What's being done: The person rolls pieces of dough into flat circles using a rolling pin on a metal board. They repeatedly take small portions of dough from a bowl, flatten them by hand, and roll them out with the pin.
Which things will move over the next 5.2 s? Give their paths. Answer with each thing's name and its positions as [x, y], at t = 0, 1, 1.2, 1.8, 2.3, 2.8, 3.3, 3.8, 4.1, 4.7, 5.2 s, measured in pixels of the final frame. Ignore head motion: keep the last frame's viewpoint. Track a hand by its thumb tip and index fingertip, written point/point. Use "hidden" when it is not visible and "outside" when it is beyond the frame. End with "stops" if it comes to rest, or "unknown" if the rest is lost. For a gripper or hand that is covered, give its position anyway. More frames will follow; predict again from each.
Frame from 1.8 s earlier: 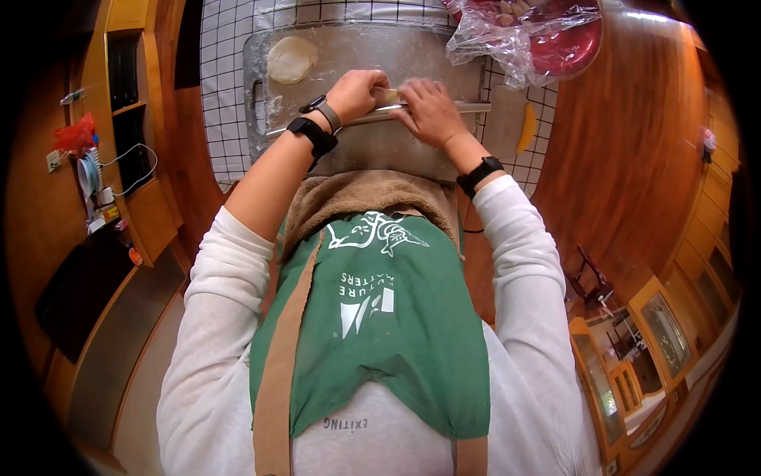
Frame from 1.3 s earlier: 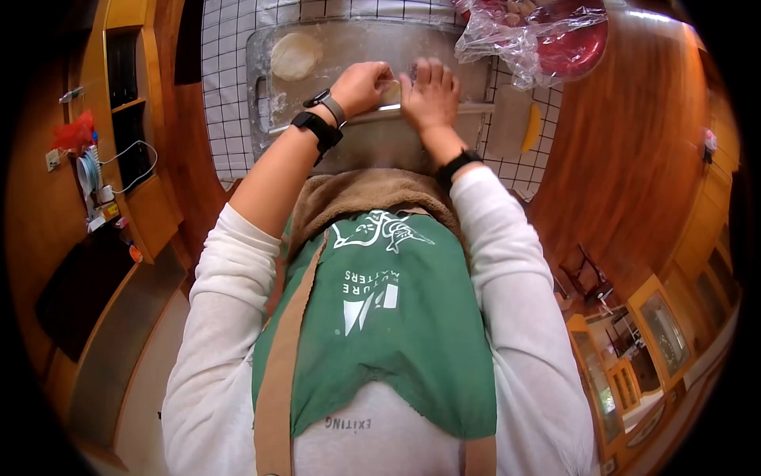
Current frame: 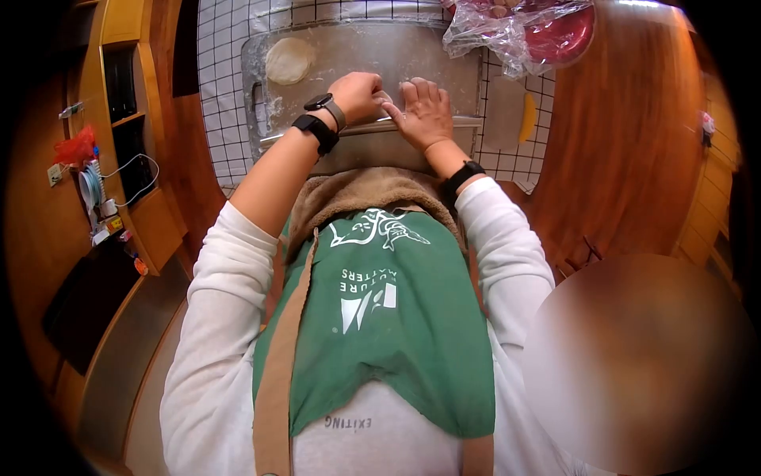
metal rolling pin: [373, 126] [378, 108] [381, 126] [391, 137] [376, 129] [383, 139] [372, 125] [376, 137] [383, 144] [369, 118] [368, 124]
right hand: [388, 107]/[403, 87] [403, 79]/[412, 65] [413, 91]/[423, 71] [419, 139]/[419, 120] [412, 97]/[416, 78] [414, 140]/[414, 123] [392, 94]/[399, 75] [389, 131]/[407, 101] [412, 149]/[414, 130] [390, 92]/[401, 76] [389, 106]/[407, 90]

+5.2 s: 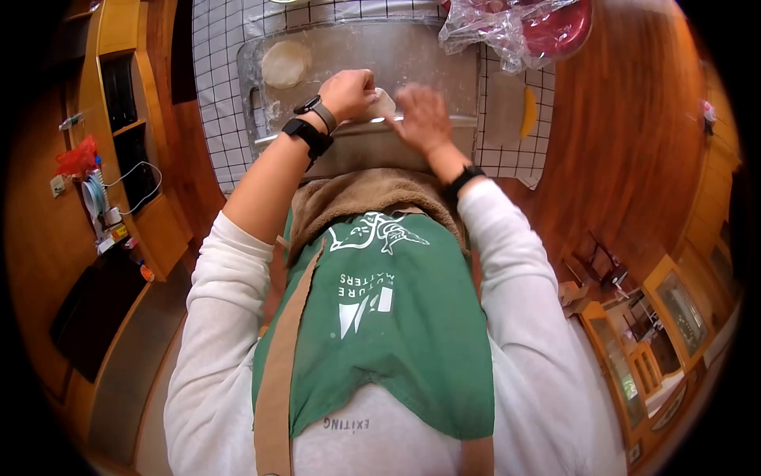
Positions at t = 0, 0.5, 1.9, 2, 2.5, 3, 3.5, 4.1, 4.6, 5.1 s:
metal rolling pin: [366, 125] [389, 143] [393, 153] [396, 154] [396, 147] [368, 113] [365, 128] [364, 122] [395, 156] [434, 105]
left hand: [375, 94]/[364, 85] [367, 98]/[357, 82] [387, 92]/[394, 85] [389, 107]/[392, 100] [373, 104]/[367, 96] [367, 95]/[356, 90] [364, 93]/[356, 85] [347, 104]/[333, 96] [344, 110]/[331, 102] [383, 140]/[382, 104]
right hand: [387, 106]/[405, 89] [416, 144]/[415, 127] [427, 151]/[419, 139] [430, 151]/[422, 139] [429, 144]/[422, 132] [382, 92]/[387, 75] [380, 109]/[392, 72] [372, 89]/[392, 52] [427, 153]/[422, 138] [450, 128]/[462, 113]

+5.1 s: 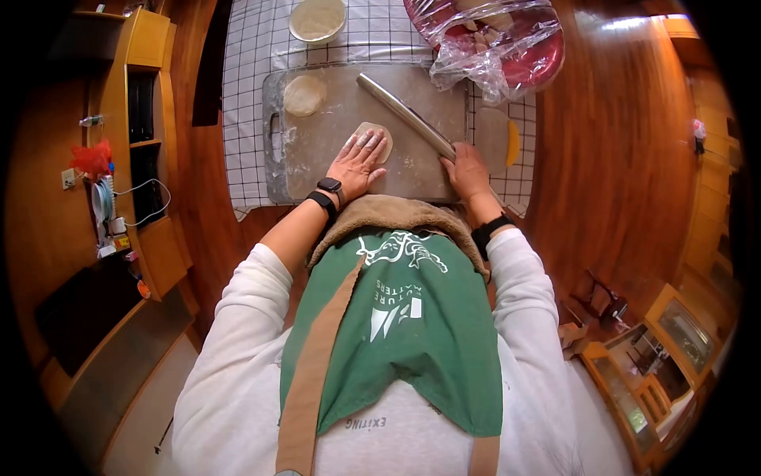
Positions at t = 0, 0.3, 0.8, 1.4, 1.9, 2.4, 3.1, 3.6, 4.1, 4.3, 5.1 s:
flat dough wrapper: [373, 143] [374, 142] [372, 143] [375, 141] [380, 32] [383, 41] [390, 11] [391, 23] [404, 37] [417, 53] [388, 44]
left hand: [384, 167]/[384, 135] [385, 166]/[386, 135] [361, 141]/[350, 131] [368, 130]/[363, 126] [375, 44]/[373, 35] [383, 38]/[359, 29] [385, 20]/[390, 13] [394, 22]/[374, 12] [411, 31]/[412, 30] [417, 55]/[425, 50] [360, 48]/[369, 37]

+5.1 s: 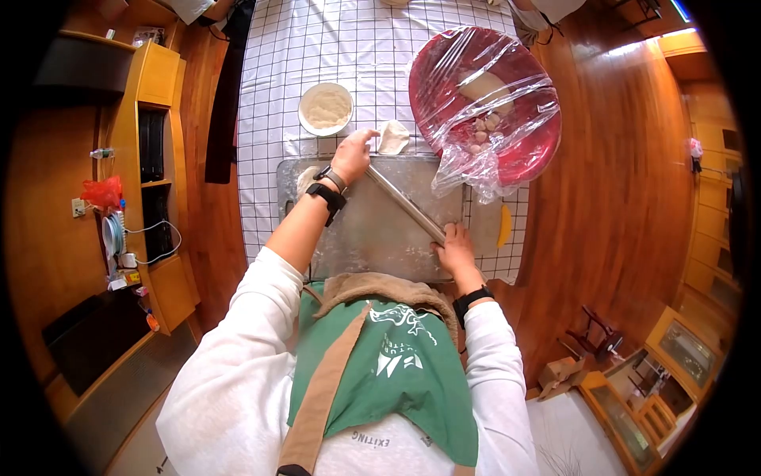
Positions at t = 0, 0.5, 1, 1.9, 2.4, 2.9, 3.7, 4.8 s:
flat dough wrapper: [394, 138] [404, 136] [336, 104] [335, 113] [326, 110] [337, 117] [326, 179] [307, 186]
left hand: [367, 141]/[376, 130] [403, 133]/[394, 127] [335, 107]/[337, 90] [328, 101]/[324, 97] [319, 102]/[322, 99] [332, 105]/[328, 102] [320, 174]/[323, 170] [302, 182]/[298, 173]

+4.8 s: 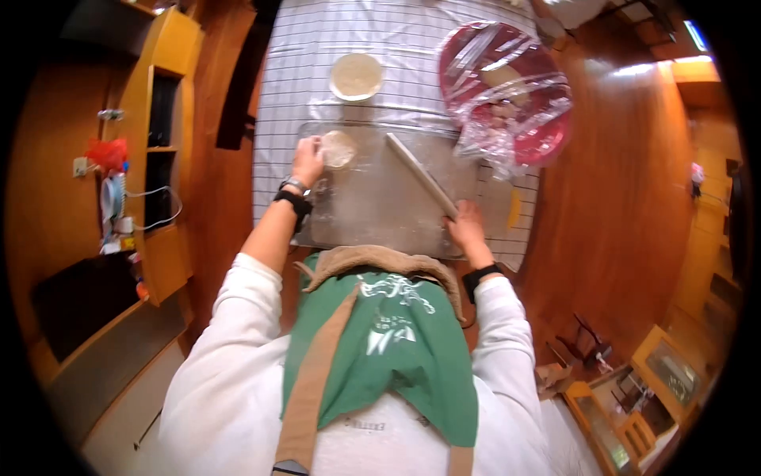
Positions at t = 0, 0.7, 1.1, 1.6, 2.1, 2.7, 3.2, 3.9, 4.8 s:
small dough piece: hidden hidden hidden [513, 118] [410, 190] [406, 194] [403, 198] [407, 196] [411, 192]
left hand: [333, 145]/[329, 136] [400, 194]/[402, 179] [384, 219]/[382, 207] [412, 196]/[409, 184] [408, 199]/[410, 192] [407, 199]/[403, 191] [409, 206]/[406, 194] [408, 195]/[404, 187] [415, 200]/[415, 198]
right hand: [454, 219]/[466, 204] [507, 108]/[505, 102] [494, 96]/[496, 94] [518, 119]/[520, 117] [412, 198]/[414, 195] [409, 202]/[408, 203] [409, 203]/[409, 200] [413, 198]/[414, 199] [442, 195]/[452, 177]

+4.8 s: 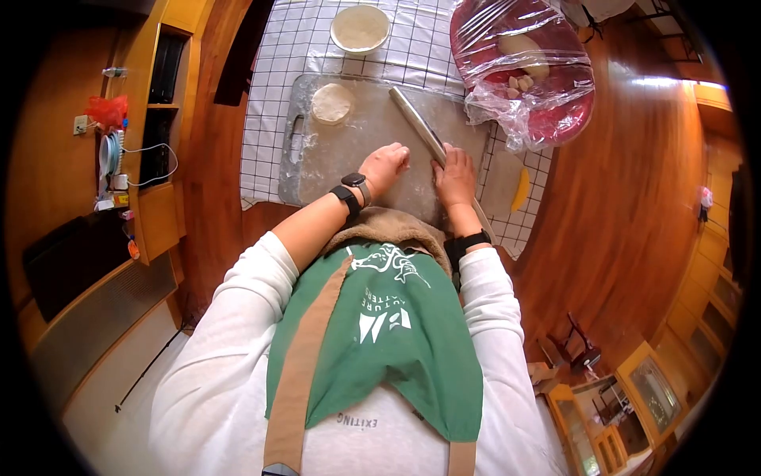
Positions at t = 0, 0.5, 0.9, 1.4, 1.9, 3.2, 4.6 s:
small dough piece: [402, 157] [396, 161] [372, 146] [372, 150] [372, 150] [372, 150] [384, 158]
left hand: [403, 162]/[403, 161] [400, 156]/[395, 147] [373, 142]/[373, 135] [355, 31]/[356, 27] [367, 26]/[366, 24] [378, 150]/[375, 146] [392, 165]/[385, 160]

